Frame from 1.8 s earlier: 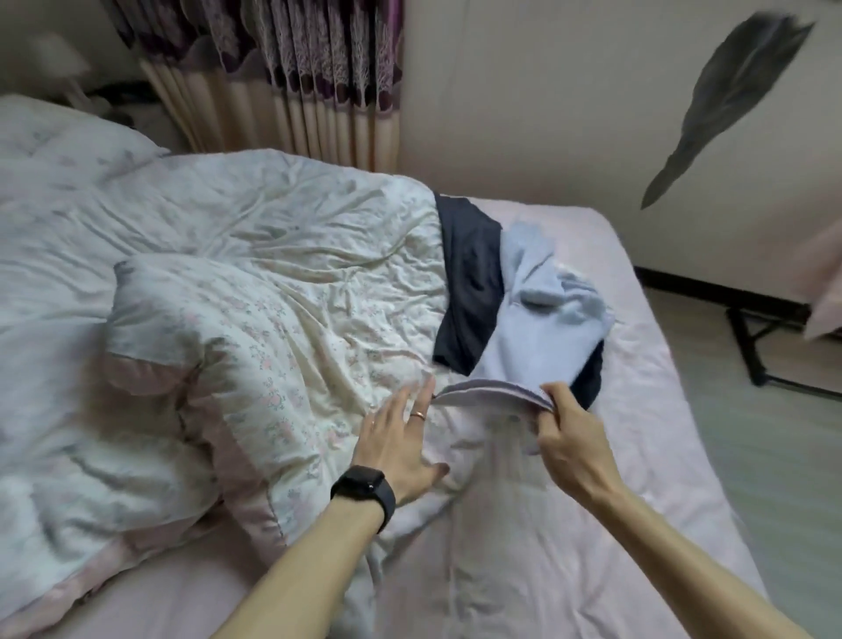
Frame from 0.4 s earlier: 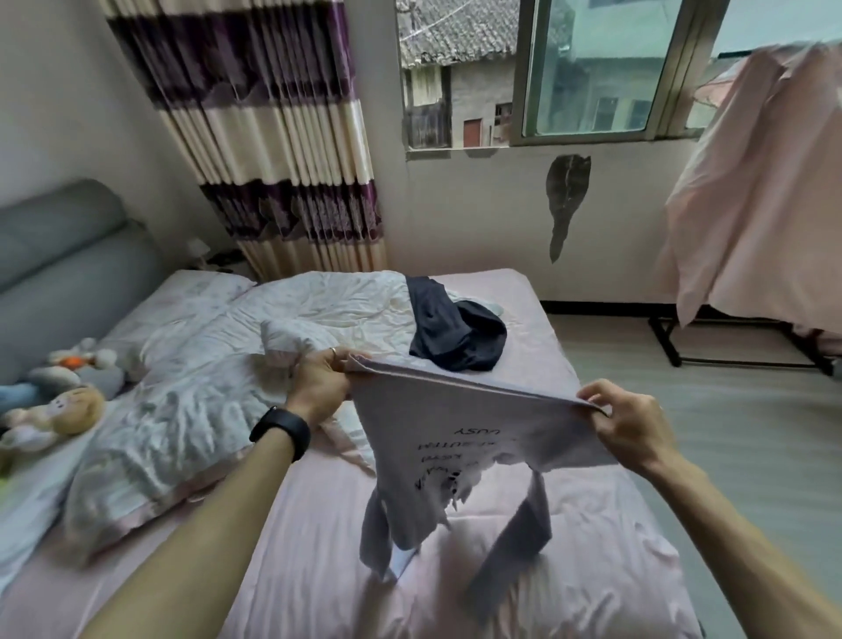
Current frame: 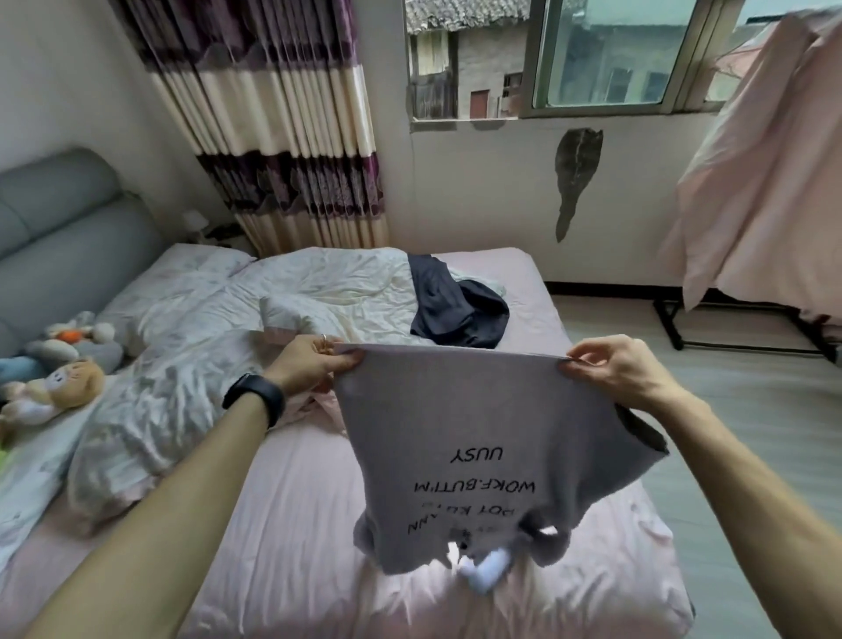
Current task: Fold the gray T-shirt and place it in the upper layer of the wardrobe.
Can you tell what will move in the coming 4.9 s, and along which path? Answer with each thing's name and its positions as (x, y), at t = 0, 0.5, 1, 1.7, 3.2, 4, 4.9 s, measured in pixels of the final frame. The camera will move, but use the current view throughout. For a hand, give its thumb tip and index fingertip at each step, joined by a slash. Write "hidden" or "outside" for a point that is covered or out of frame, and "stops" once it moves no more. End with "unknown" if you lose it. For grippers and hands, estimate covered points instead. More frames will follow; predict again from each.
gray long-sleeved shirt with lettering: (476, 461) (458, 422) (456, 423) (460, 431) (471, 429) (507, 431) (517, 431)
left hand: (361, 358)/(357, 361) (410, 351)/(409, 353) (407, 367)/(408, 370) (408, 385)/(413, 380) (515, 502)/(511, 481) (566, 518)/(560, 487) (604, 512)/(604, 491)
right hand: (558, 369)/(563, 368) (511, 373)/(510, 375) (488, 380)/(486, 381) (520, 396)/(528, 395) (567, 496)/(570, 494) (675, 534)/(673, 521) (657, 504)/(666, 534)

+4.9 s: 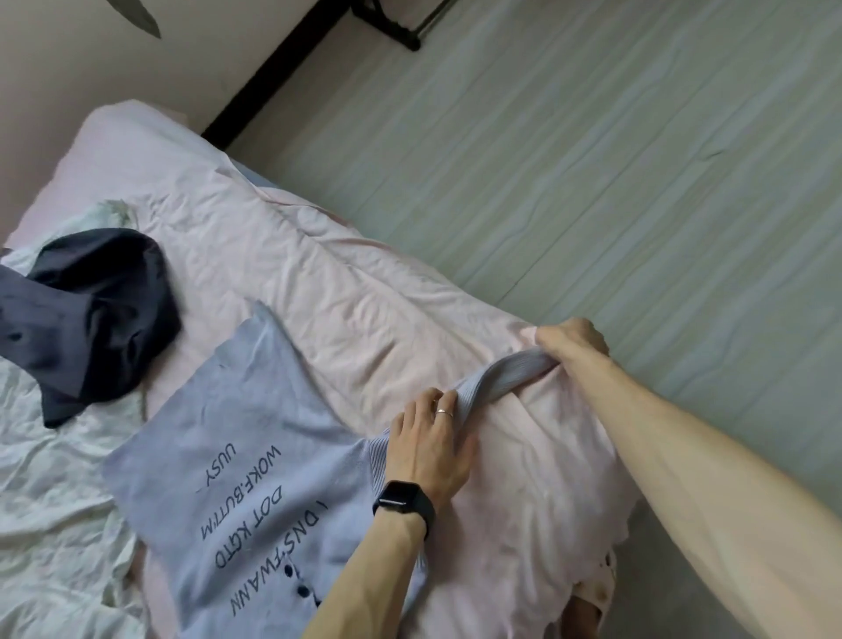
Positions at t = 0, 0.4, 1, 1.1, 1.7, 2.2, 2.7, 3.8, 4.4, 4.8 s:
gray long-sleeved shirt with lettering: (250, 507) (252, 504) (265, 464) (261, 471) (245, 524) (223, 555) (241, 548) (226, 566) (156, 626) outside
left hand: (474, 438)/(454, 400) (490, 383)/(467, 367) (505, 403)/(504, 361) (503, 406)/(498, 363) (387, 439)/(388, 430) outside outside outside outside outside
right hand: (523, 326)/(557, 339) (547, 278)/(554, 287) (546, 320)/(562, 346) (525, 316)/(538, 349) (474, 323)/(476, 311) outside/(299, 613) outside/(376, 611) outside outside outside

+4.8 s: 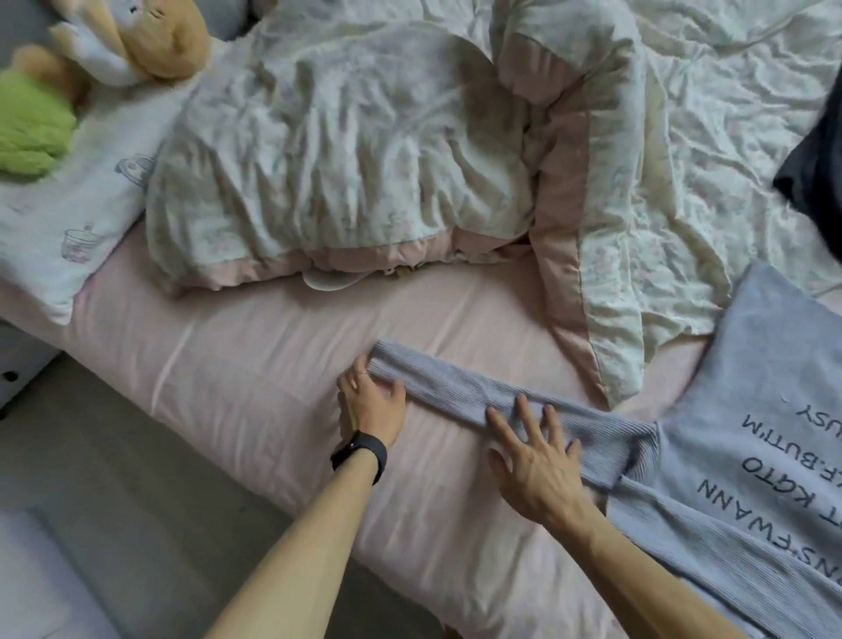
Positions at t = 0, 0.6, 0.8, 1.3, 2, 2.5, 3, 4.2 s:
gray long-sleeved shirt with lettering: (776, 468) (832, 494) outside (812, 516) (839, 536) outside outside outside
left hand: (396, 380)/(365, 356) (569, 426)/(554, 396) (688, 493)/(683, 453) (728, 585)/(711, 523) (670, 520)/(632, 482) (653, 501)/(643, 497) (744, 375)/(748, 370) (832, 386)/outside
right hand: (492, 451)/(494, 408) (566, 385)/(544, 393) (734, 483)/(717, 477) outside outside outside outside outside

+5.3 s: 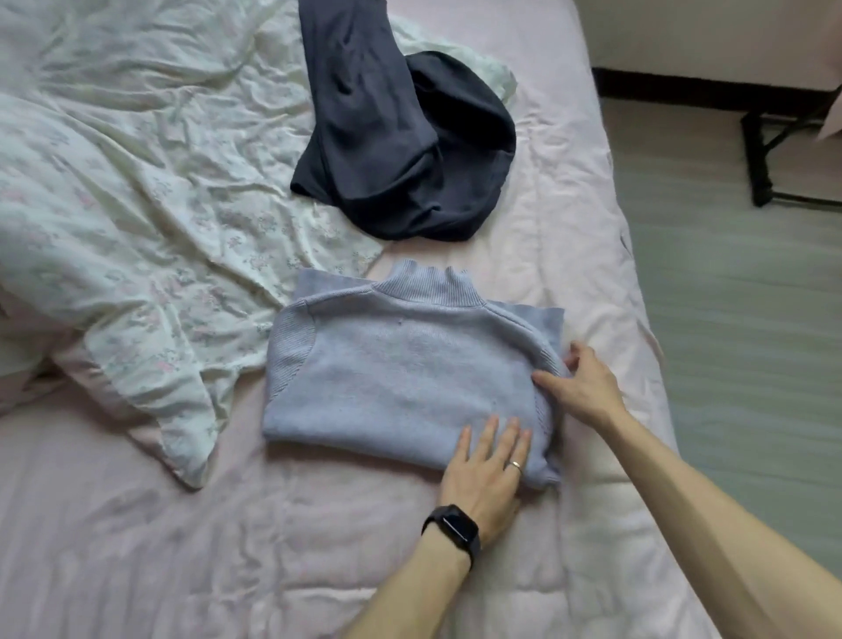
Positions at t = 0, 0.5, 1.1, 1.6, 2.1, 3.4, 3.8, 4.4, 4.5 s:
gray long-sleeved shirt with lettering: (414, 372) (426, 373) (348, 368) (322, 373) (329, 372) (333, 385) (338, 417) (346, 396) (346, 396)
left hand: (515, 517)/(512, 454) (518, 439)/(517, 432) (356, 410)/(346, 393) (274, 438)/(257, 405) (303, 388)/(317, 349) (284, 449)/(311, 405) (288, 409)/(291, 369) (343, 403)/(358, 371) (339, 404)/(352, 376)
right hand: (535, 378)/(568, 352) (542, 355)/(546, 357) (396, 299)/(413, 303) (263, 328)/(269, 358) (345, 375)/(371, 334) (372, 458)/(366, 441) (394, 413)/(392, 380) (383, 378)/(386, 353) (364, 397)/(379, 364)

